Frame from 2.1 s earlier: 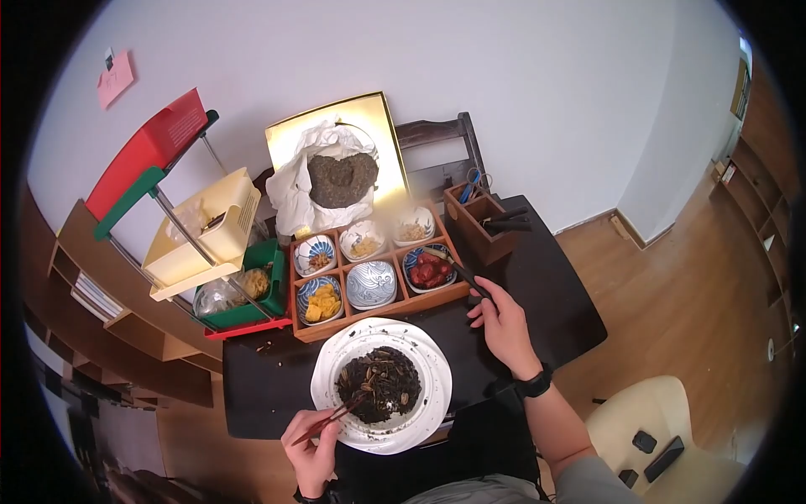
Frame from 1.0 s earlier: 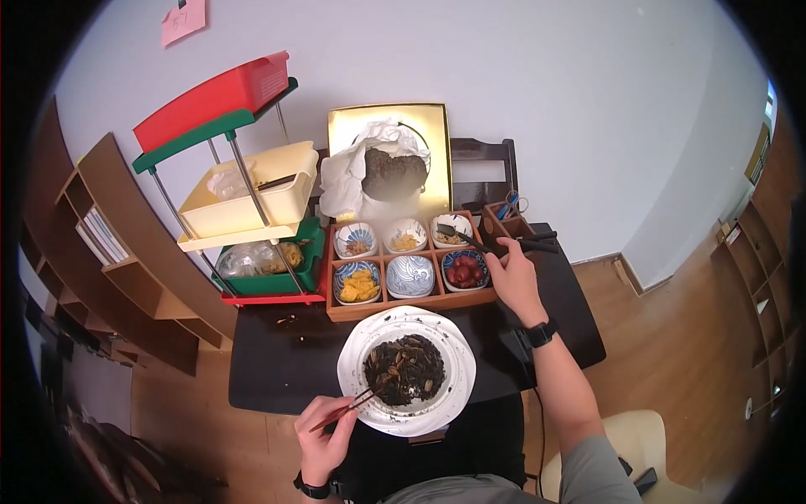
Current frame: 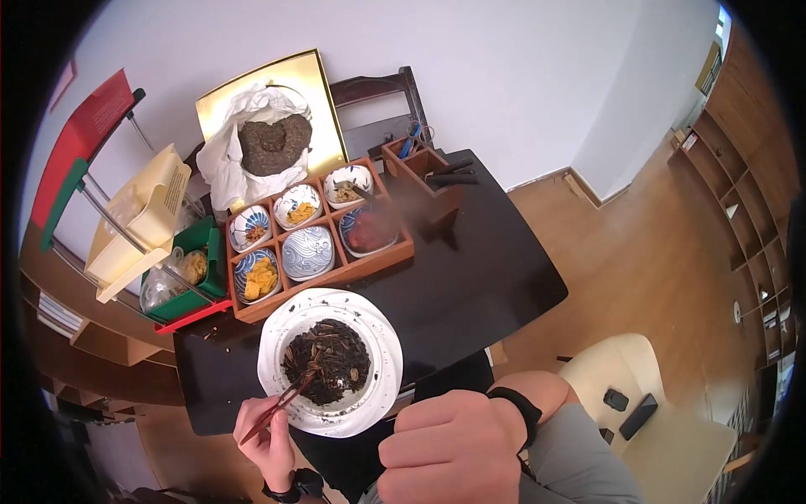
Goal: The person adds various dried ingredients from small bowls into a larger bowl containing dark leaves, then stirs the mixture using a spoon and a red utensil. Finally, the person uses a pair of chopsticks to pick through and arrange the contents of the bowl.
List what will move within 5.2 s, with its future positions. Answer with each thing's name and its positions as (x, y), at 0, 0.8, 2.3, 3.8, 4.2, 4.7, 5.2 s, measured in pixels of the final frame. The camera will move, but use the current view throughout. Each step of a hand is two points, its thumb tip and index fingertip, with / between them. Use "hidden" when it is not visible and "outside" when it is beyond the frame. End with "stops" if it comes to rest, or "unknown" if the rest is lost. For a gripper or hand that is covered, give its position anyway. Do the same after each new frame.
red-brown wooden tongs: (277, 407) (279, 403) (307, 294) (315, 286) (303, 299) (324, 294) (315, 297)
left hand: (283, 409)/(274, 400) (280, 409)/(271, 397) (211, 277)/(211, 305) (209, 275)/(210, 304) (200, 276)/(204, 304) (223, 252)/(222, 280) (218, 261)/(216, 288)
right hand: outside/(427, 489) outside (303, 287)/(311, 282) (310, 278)/(315, 274) (302, 305)/(303, 294) (324, 291)/(323, 284) (318, 300)/(315, 296)

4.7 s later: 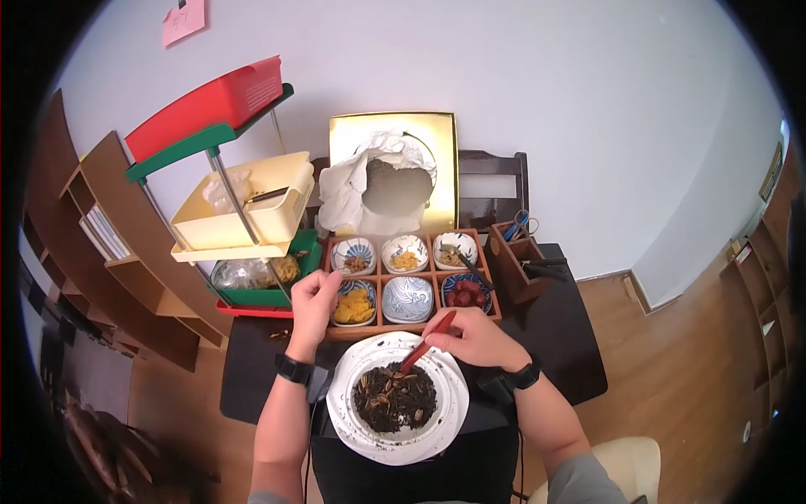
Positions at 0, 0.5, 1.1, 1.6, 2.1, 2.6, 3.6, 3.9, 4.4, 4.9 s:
red-brown wooden tongs: (427, 343) (418, 342) (414, 350) (413, 353) (415, 348) (415, 353) (448, 296) (452, 293) (418, 353) (416, 351)
right hand: (429, 340)/(428, 334) (421, 346)/(418, 342) (420, 358)/(412, 347) (418, 359)/(409, 349) (418, 351)/(414, 343) (418, 358)/(413, 350) (457, 294)/(453, 289) (456, 294)/(454, 288) (422, 357)/(416, 351) (418, 354)/(413, 348)

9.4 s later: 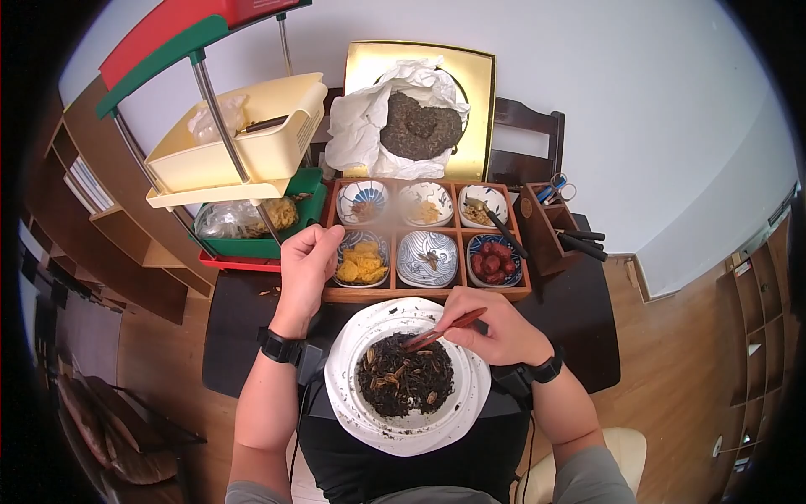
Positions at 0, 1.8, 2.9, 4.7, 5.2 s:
red-brown wooden tongs: (445, 329) (441, 333) (478, 277) (449, 316) (460, 299)
right hand: (447, 338)/(441, 327) (447, 337)/(438, 333) (493, 272)/(483, 271) (452, 319)/(448, 313) (467, 293)/(462, 293)

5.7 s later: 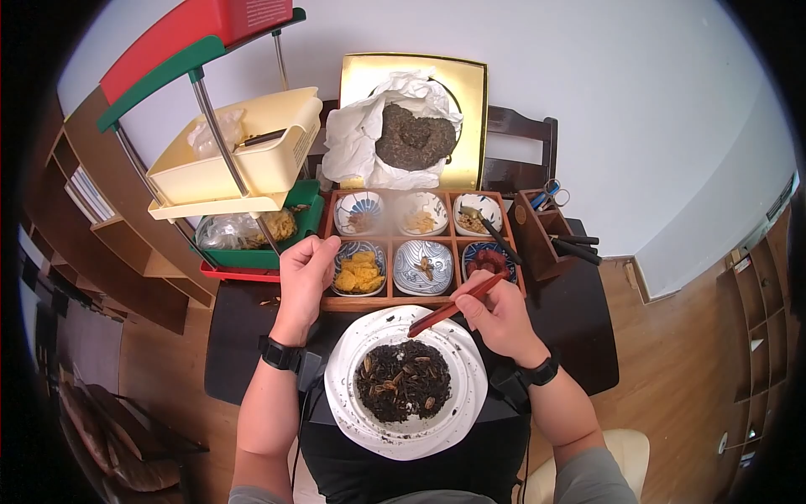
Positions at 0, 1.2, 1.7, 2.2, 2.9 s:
red-brown wooden tongs: (455, 305) (455, 323) (458, 314) (469, 298) (448, 324)
right hand: (459, 299)/(456, 299) (452, 319)/(453, 317) (461, 303)/(460, 304) (479, 286)/(471, 287) (448, 327)/(445, 323)

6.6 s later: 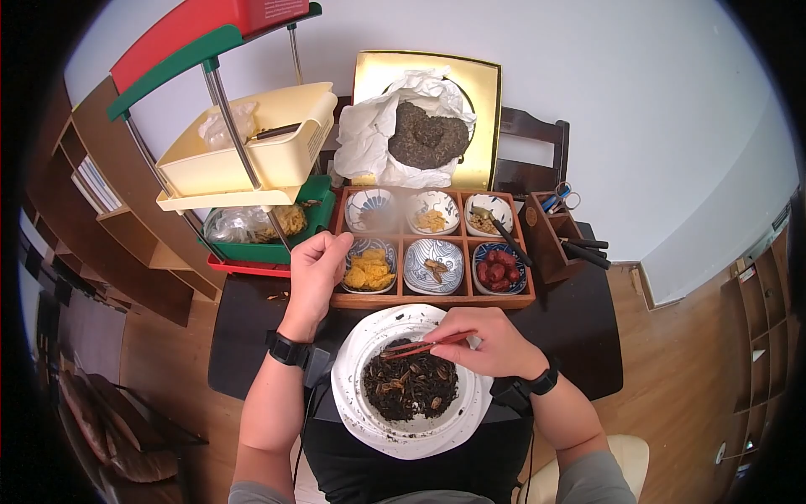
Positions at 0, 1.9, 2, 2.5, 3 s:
red-brown wooden tongs: (428, 345) (445, 344) (449, 338) (479, 274) (476, 281)
right hand: (438, 352)/(429, 339) (451, 343)/(446, 336) (455, 336)/(451, 330) (492, 271)/(489, 266) (487, 279)/(484, 274)

